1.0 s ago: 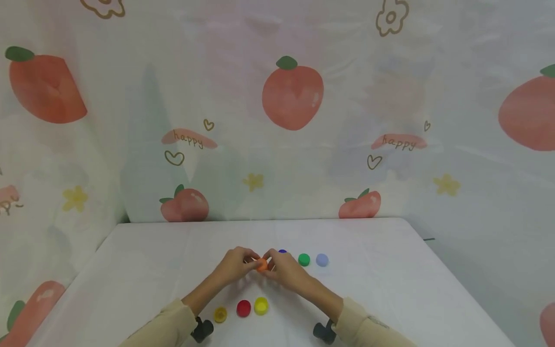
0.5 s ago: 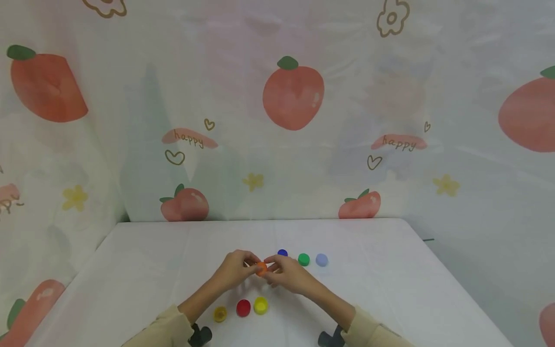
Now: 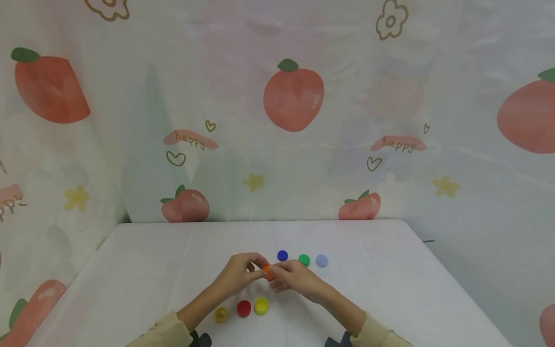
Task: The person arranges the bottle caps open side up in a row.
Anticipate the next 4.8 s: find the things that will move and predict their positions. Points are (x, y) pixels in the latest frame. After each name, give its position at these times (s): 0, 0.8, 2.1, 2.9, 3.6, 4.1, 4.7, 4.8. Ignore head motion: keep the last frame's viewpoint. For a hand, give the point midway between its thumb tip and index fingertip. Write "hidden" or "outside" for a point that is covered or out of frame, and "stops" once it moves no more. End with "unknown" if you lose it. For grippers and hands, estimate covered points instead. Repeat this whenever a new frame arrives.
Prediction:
orange bottle cap: (268, 272) (277, 280) (277, 301) stops
left hand: (279, 268) (286, 282) (285, 295) (283, 282) (281, 267) (288, 270) stops
right hand: (278, 269) (286, 282) (285, 303) (285, 303) (296, 270) (297, 268) (293, 272) (293, 272)

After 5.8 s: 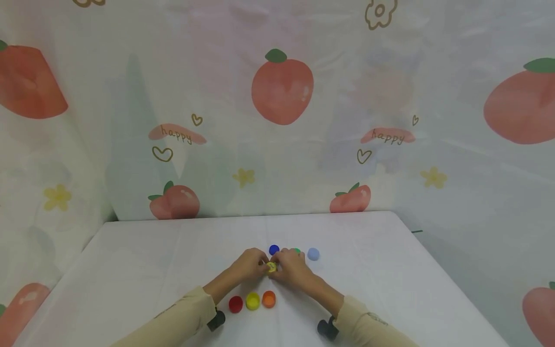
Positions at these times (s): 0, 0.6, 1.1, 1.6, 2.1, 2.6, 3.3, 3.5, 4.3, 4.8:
light yellow bottle cap: (271, 267) (274, 262) (275, 255) (278, 264) (284, 271) (285, 285) (284, 296) stops
left hand: (279, 266) (283, 261) (285, 257) (289, 264) (292, 271) (292, 280) (292, 288) (291, 288) (280, 274) (284, 272)
right hand: (280, 269) (283, 263) (285, 258) (289, 262) (293, 272) (295, 287) (295, 296) (294, 298) (294, 283) (303, 269)

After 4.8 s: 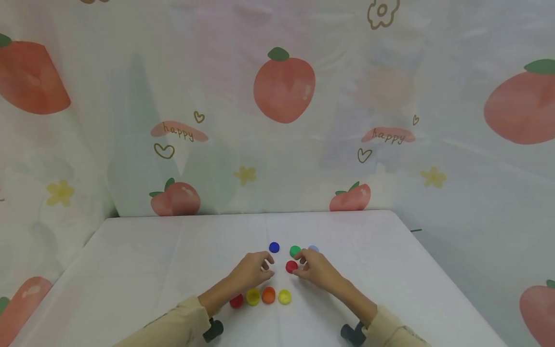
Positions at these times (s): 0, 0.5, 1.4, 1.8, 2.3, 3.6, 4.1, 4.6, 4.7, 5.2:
red bottle cap: (291, 266) (291, 266) (292, 266) (292, 266) (292, 267) (293, 263) (296, 269) (301, 280) (301, 282) (303, 290)
left hand: (285, 269) (292, 266) (297, 265) (297, 268) (300, 267) (300, 264) (306, 272) (309, 276) (308, 277) (307, 284)
right hand: (303, 266) (304, 265) (302, 268) (302, 269) (302, 268) (305, 266) (307, 270) (309, 281) (310, 283) (311, 290)

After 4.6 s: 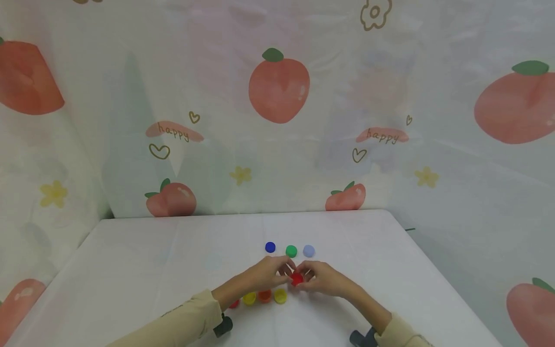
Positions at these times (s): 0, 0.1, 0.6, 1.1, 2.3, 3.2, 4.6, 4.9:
red bottle cap: (297, 279) (297, 281) (298, 289) (298, 294) stops
left hand: (304, 274) (303, 276) (303, 283) (302, 286) (280, 252) (277, 246) stops
right hand: (305, 280) (305, 282) (307, 289) (307, 294) (291, 252) (282, 246) stops

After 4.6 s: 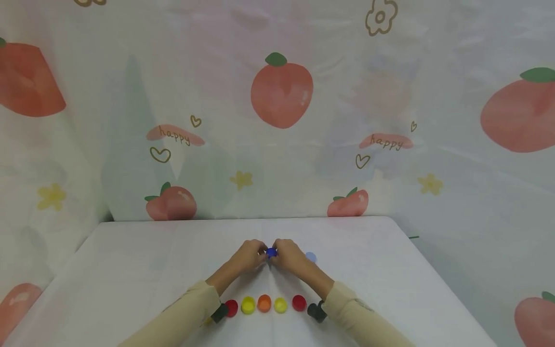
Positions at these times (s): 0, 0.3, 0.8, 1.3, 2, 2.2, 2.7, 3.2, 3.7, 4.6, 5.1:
dark blue bottle cap: (271, 253) (272, 253) (275, 255) (279, 262) (296, 274) (301, 283) (312, 294) (314, 303) stops
left hand: (277, 253) (279, 252) (284, 257) (290, 265) (305, 276) (310, 283) (313, 286) (304, 278) (299, 273) (296, 259) (295, 256)
right hand: (283, 254) (283, 255) (284, 258) (291, 258) (306, 276) (312, 284) (322, 294) (323, 302) (322, 298) (312, 261) (307, 257)

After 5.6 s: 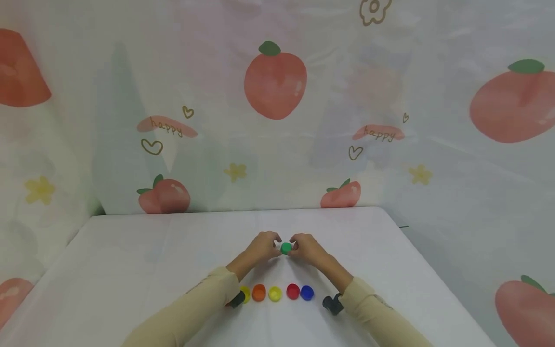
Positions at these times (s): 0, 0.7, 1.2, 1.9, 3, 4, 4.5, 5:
green bottle cap: (286, 249) (283, 247) (284, 248) (286, 244) (300, 257) (322, 283) (324, 294) (324, 295)
left hand: (291, 247) (290, 249) (292, 247) (294, 244) (308, 256) (314, 271) (307, 263) (302, 262)
right hand: (298, 248) (295, 250) (295, 251) (296, 246) (309, 256) (329, 283) (331, 294) (329, 281)

